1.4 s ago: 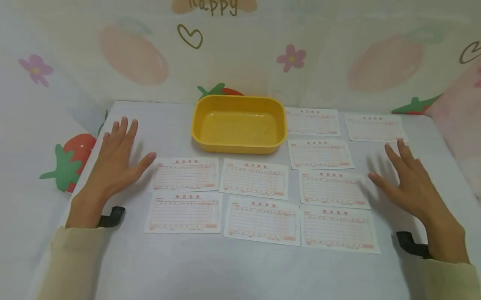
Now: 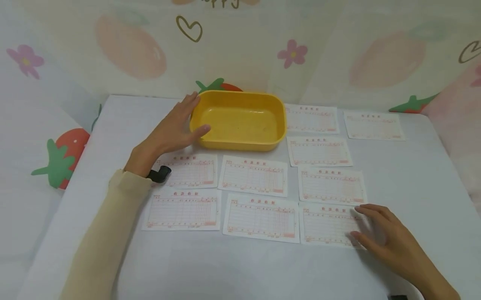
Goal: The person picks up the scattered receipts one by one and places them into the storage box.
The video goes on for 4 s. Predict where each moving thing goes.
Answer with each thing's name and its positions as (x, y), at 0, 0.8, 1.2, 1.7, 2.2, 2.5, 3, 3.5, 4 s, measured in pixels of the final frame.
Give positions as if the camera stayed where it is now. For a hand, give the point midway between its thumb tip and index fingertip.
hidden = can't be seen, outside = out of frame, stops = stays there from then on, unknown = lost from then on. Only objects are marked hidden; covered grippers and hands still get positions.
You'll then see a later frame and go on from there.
white receipt with red print: (335, 226) (335, 226) (335, 226) (337, 226) (339, 226) (343, 225) (349, 215) (342, 188) (307, 153)
right hand: (342, 219) (342, 221) (343, 220) (345, 217) (349, 215) (356, 217) (368, 213) (363, 187) (324, 151)

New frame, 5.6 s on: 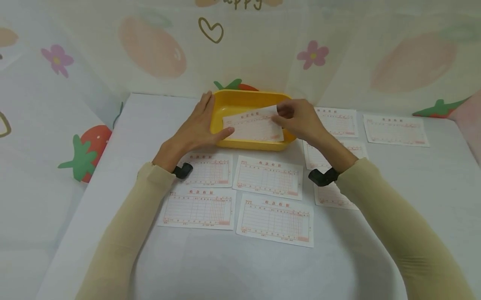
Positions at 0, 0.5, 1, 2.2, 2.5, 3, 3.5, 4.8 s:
white receipt with red print: (332, 194) (332, 194) (332, 194) (332, 194) (332, 194) (332, 194) (350, 190) (352, 191)
right hand: (269, 117) (288, 119) (320, 144) (356, 187) (355, 190) (355, 190) (359, 189) (368, 190)

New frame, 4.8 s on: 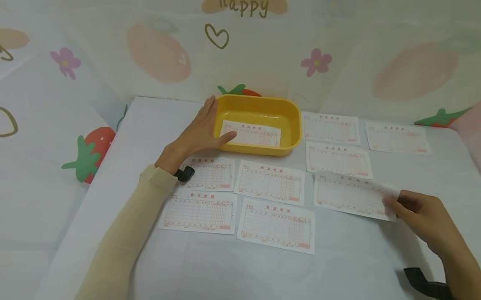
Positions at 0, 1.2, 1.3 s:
white receipt with red print: (356, 196) (341, 149) (331, 140)
right hand: (370, 197) (363, 156) (355, 149)

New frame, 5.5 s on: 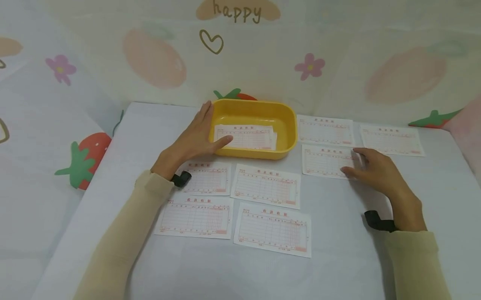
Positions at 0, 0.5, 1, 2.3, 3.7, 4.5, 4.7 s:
white receipt with red print: (332, 162) (332, 162) (334, 160) (335, 147) (336, 133) (279, 126) (268, 126)
right hand: (338, 161) (339, 160) (343, 158) (348, 150) (354, 138) (299, 122) (288, 120)

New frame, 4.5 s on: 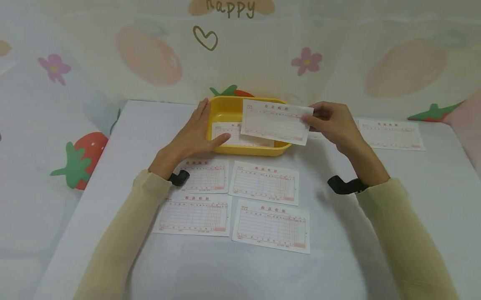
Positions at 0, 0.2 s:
white receipt with red print: (276, 122) (265, 122)
right hand: (296, 118) (285, 116)

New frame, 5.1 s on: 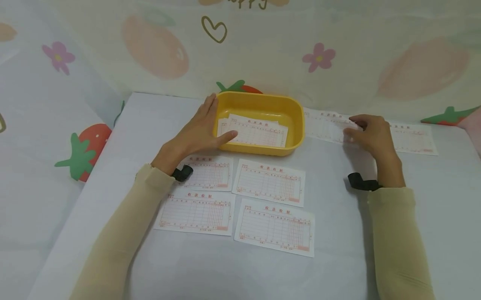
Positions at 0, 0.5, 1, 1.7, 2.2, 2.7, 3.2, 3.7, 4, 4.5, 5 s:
white receipt with red print: (331, 127) (331, 128) (332, 124) (335, 117) (346, 92) (296, 112) (261, 122) (245, 127) (244, 127) (249, 133) (249, 133)
right hand: (337, 127) (334, 129) (337, 125) (345, 119) (363, 102) (317, 111) (282, 116) (261, 122) (256, 124) (276, 114) (304, 119)

